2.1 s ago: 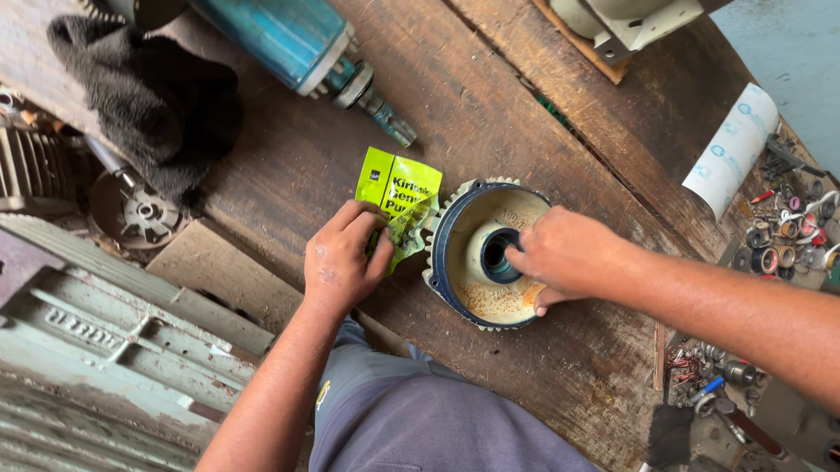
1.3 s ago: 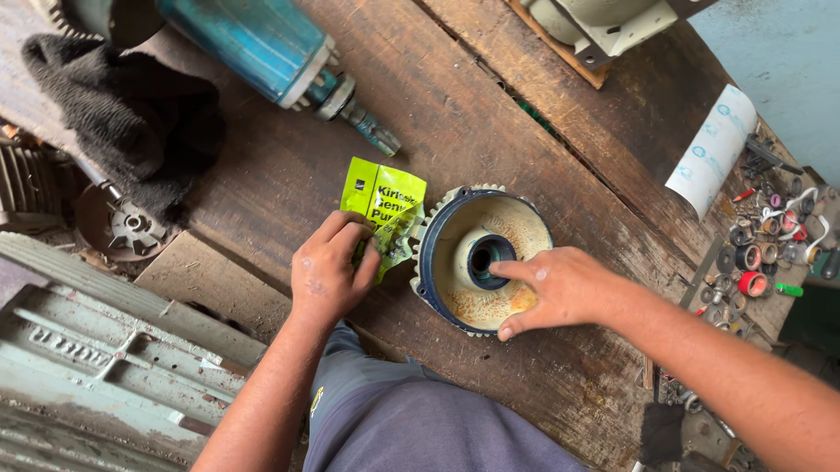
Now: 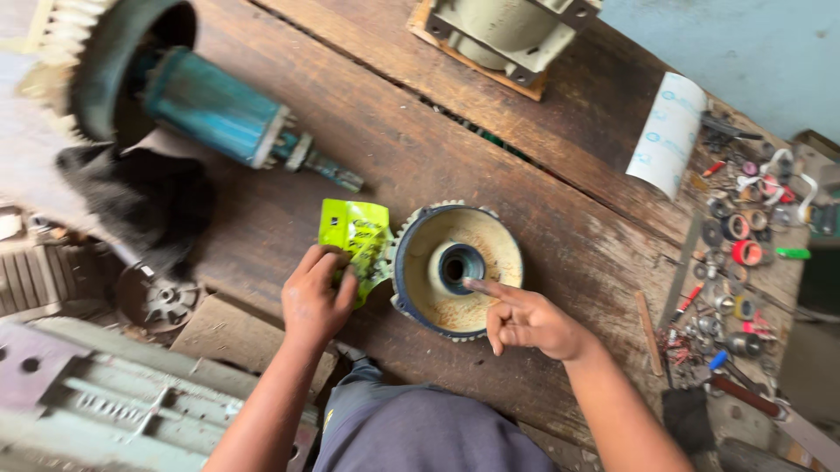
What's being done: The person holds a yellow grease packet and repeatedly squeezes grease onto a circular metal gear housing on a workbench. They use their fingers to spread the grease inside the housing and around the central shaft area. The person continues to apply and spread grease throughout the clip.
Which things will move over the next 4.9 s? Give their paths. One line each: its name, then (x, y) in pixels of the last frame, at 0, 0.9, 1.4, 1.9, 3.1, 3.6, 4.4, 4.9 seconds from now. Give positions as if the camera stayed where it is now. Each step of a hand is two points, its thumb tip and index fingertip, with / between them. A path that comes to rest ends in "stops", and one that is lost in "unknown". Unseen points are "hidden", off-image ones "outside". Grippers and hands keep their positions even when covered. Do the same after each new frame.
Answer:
yellow grease packet: (354, 244) (355, 260) (357, 261) (363, 258) (356, 261) (348, 257) (360, 247) (360, 242)
left hand: (351, 268)/(345, 264) (352, 282)/(350, 272) (359, 287)/(356, 279) (361, 286)/(357, 280) (351, 286)/(348, 281) (344, 281)/(340, 259) (362, 271)/(349, 244) (358, 267)/(353, 262)
right hand: (503, 333)/(469, 283) (385, 268)/(376, 261) (380, 264)/(372, 252) (401, 250)/(388, 231) (459, 324)/(463, 253) (435, 277)/(451, 218) (432, 274)/(454, 225) (450, 303)/(447, 252)

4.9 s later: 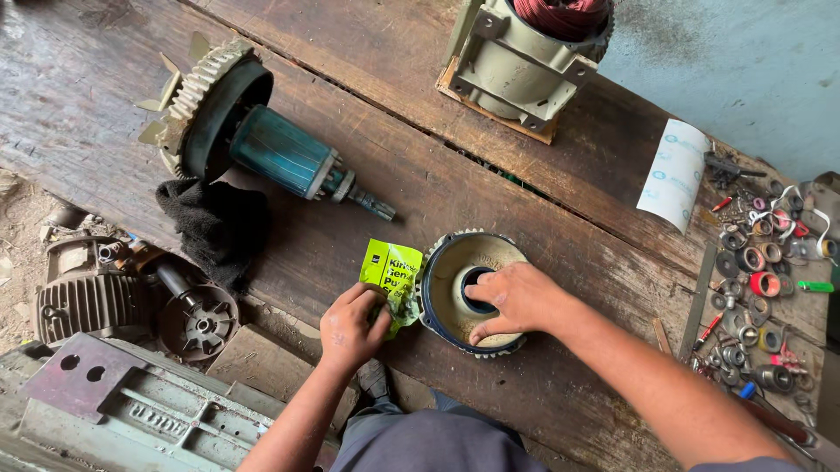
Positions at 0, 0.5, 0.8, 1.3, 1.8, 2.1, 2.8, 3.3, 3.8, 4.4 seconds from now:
yellow grease packet: (390, 283) (387, 285) (384, 288) (368, 299) (364, 274) (360, 264) (357, 271) (379, 277) (395, 258) (396, 259)
left hand: (387, 307)/(383, 302) (384, 309)/(380, 303) (379, 311)/(378, 303) (370, 317)/(369, 305) (368, 314)/(365, 287) (354, 300)/(363, 284) (355, 289)/(357, 286) (379, 288)/(374, 279) (393, 275)/(391, 269) (391, 273)/(389, 266)
right hand: (475, 343)/(471, 294) (513, 336)/(481, 290) (442, 354)/(433, 309) (390, 307)/(382, 289) (374, 272)/(359, 252) (375, 260)/(364, 239) (404, 231)/(401, 200) (521, 318)/(524, 289) (494, 339)/(485, 278) (491, 332)/(466, 275)

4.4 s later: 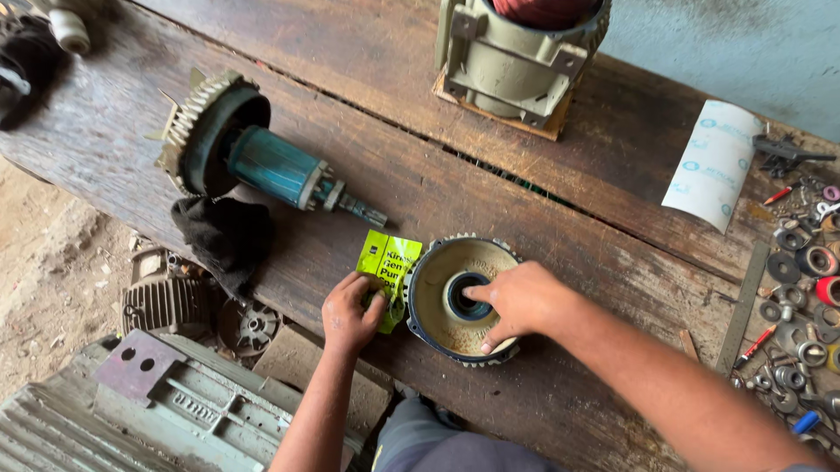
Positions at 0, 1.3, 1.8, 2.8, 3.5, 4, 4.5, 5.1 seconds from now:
yellow grease packet: (387, 275) (386, 268) (384, 269) (376, 284) (355, 293) (339, 288) (333, 290) (330, 292)
left hand: (381, 290)/(381, 283) (379, 286)/(376, 280) (378, 286)/(374, 280) (372, 293)/(367, 288) (370, 322)/(361, 312) (341, 311)/(345, 299) (332, 317)/(333, 305) (324, 320)/(325, 308)
right hand: (489, 355)/(468, 290) (488, 353)/(469, 296) (481, 349)/(470, 297) (534, 236)/(473, 278) (390, 298)/(392, 285) (394, 306)/(390, 287) (365, 292)/(358, 282) (366, 286)/(360, 269)

